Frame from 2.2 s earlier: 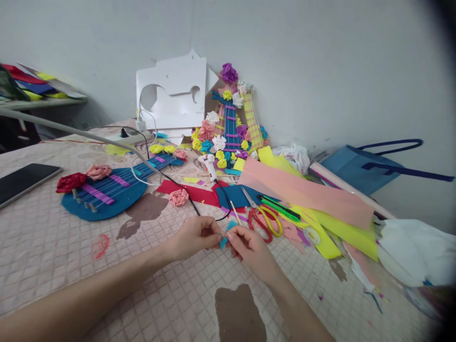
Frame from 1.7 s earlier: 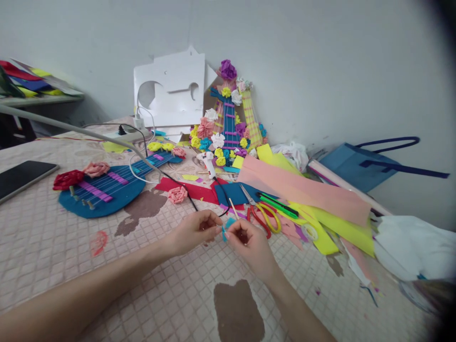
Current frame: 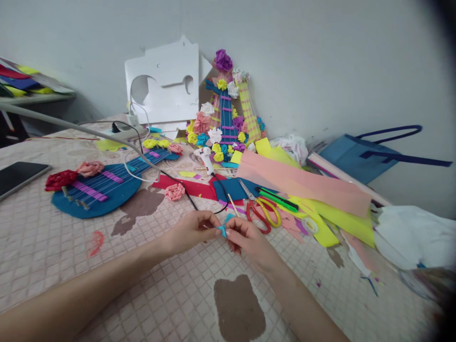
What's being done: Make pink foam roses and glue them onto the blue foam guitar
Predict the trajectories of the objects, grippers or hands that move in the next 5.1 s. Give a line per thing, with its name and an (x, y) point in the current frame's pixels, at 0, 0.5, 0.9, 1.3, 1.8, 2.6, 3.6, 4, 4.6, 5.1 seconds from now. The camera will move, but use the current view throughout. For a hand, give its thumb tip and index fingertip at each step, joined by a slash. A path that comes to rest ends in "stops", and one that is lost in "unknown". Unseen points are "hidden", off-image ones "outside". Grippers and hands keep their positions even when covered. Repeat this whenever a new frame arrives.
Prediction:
left hand: (225, 233)/(219, 233) (226, 234)/(219, 226) (225, 235)/(219, 227) (225, 233)/(217, 234) (222, 229)/(216, 232) (225, 233)/(218, 232) (223, 231)/(214, 235) (224, 236)/(214, 237) (226, 237)/(216, 241) (227, 241)/(217, 243)

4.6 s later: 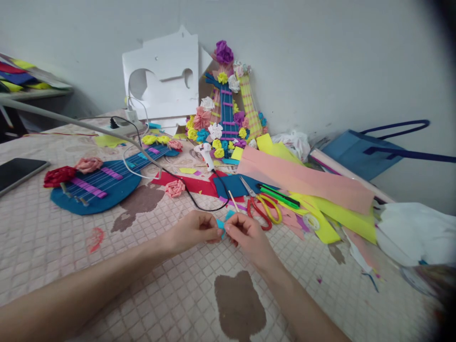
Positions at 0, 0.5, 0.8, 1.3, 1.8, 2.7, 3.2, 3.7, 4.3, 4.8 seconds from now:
scissors with red and yellow handles: (258, 202) (258, 202) (258, 202) (258, 202) (258, 202) (258, 202) (258, 202) (255, 201) (259, 199) (247, 214)
left hand: (227, 233)/(216, 238) (227, 238)/(217, 240) (224, 225)/(214, 230) (224, 226)/(215, 231) (221, 216)/(215, 226) (222, 218)/(217, 224) (224, 224)/(215, 226) (222, 221)/(212, 224) (221, 220)/(213, 222) (223, 230)/(215, 231)
right hand: (225, 225)/(228, 232) (224, 225)/(227, 232) (226, 219)/(227, 232) (222, 226)/(226, 233) (223, 227)/(226, 231) (230, 215)/(227, 229) (223, 223)/(228, 234) (258, 209)/(264, 204) (261, 205)/(268, 203) (227, 221)/(233, 220)

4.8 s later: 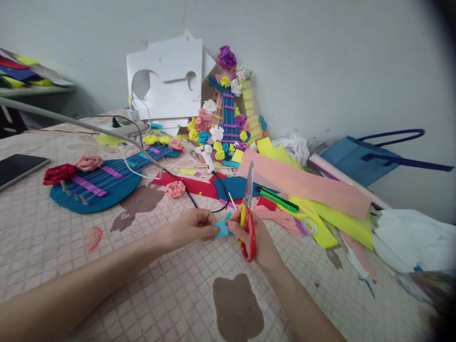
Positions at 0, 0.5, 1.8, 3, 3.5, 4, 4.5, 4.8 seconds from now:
small light blue foam piece: (222, 229) (222, 228) (222, 221) (206, 200) (201, 193) (206, 187) (203, 193) (202, 193)
scissors with red and yellow handles: (247, 217) (247, 217) (247, 219) (231, 231) (224, 235) (229, 228) (225, 231) (223, 231)
left hand: (223, 232)/(214, 233) (223, 224)/(216, 228) (215, 204)/(212, 223) (211, 198)/(203, 204) (206, 191)/(200, 197) (211, 186)/(205, 191) (207, 190)/(201, 197) (207, 190)/(199, 197)
right hand: (227, 224)/(233, 222) (226, 225)/(232, 223) (227, 226)/(230, 223) (219, 233)/(218, 236) (213, 242)/(222, 246) (219, 229)/(223, 242) (216, 236)/(223, 244) (215, 239)/(224, 244)

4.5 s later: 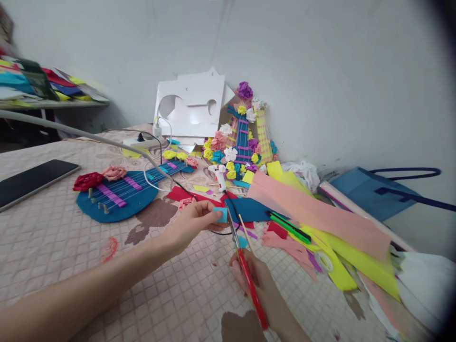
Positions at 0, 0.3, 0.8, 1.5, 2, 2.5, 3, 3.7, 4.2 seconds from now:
right hand: (230, 262)/(235, 272) (228, 265)/(237, 272) (229, 267)/(238, 273) (229, 265)/(236, 274) (232, 269)/(237, 277) (231, 270)/(239, 279) (230, 272)/(237, 279) stops

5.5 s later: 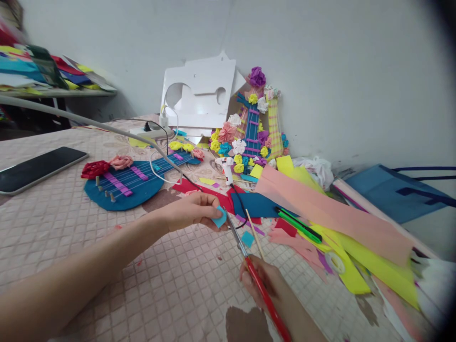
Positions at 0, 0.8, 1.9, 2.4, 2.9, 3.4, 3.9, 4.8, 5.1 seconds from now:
small light blue foam piece: (220, 217) (235, 233) (227, 210) (226, 210) (225, 209) (225, 209) (225, 208) (244, 251) (242, 249)
scissors with red and yellow handles: (249, 265) (261, 252) (247, 261) (247, 260) (247, 260) (247, 260) (248, 259) (271, 251) (263, 252)
left hand: (226, 216)/(218, 215) (239, 231)/(230, 235) (232, 210)/(219, 213) (230, 210)/(218, 213) (230, 210)/(218, 213) (228, 209)/(218, 213) (228, 209)/(218, 213) (244, 248)/(249, 235) (248, 248)/(239, 250)
right hand: (239, 273)/(247, 283) (239, 260)/(241, 258) (233, 265)/(236, 275) (233, 266)/(237, 276) (232, 269)/(237, 277) unknown

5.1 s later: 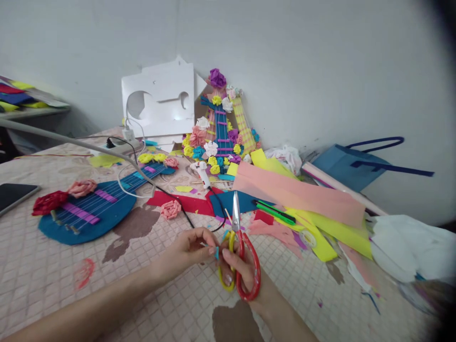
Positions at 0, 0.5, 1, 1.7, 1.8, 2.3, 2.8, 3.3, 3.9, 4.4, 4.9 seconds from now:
small light blue foam piece: (217, 252) (211, 262) (216, 256) (209, 239) (206, 233) (198, 223) (199, 223) (199, 223) (198, 222) stops
scissors with red and yellow handles: (238, 249) (240, 249) (244, 246) (242, 253) (237, 255) (230, 259) (229, 260) stops
left hand: (220, 250)/(214, 253) (219, 248)/(218, 248) (223, 255)/(212, 259) (211, 236)/(206, 241) (208, 230)/(203, 235) (200, 220)/(195, 227) (201, 220)/(195, 226) (201, 220)/(194, 226) (200, 218)/(195, 224) stops
right hand: (224, 250)/(222, 254) (219, 261)/(222, 254) (223, 254)/(226, 251) (231, 248)/(224, 256) (229, 252)/(221, 261) (218, 271)/(222, 272) (219, 272)/(224, 276) (218, 272)/(223, 276) (217, 273)/(224, 278) (218, 276)/(224, 281) (215, 279)/(222, 281)

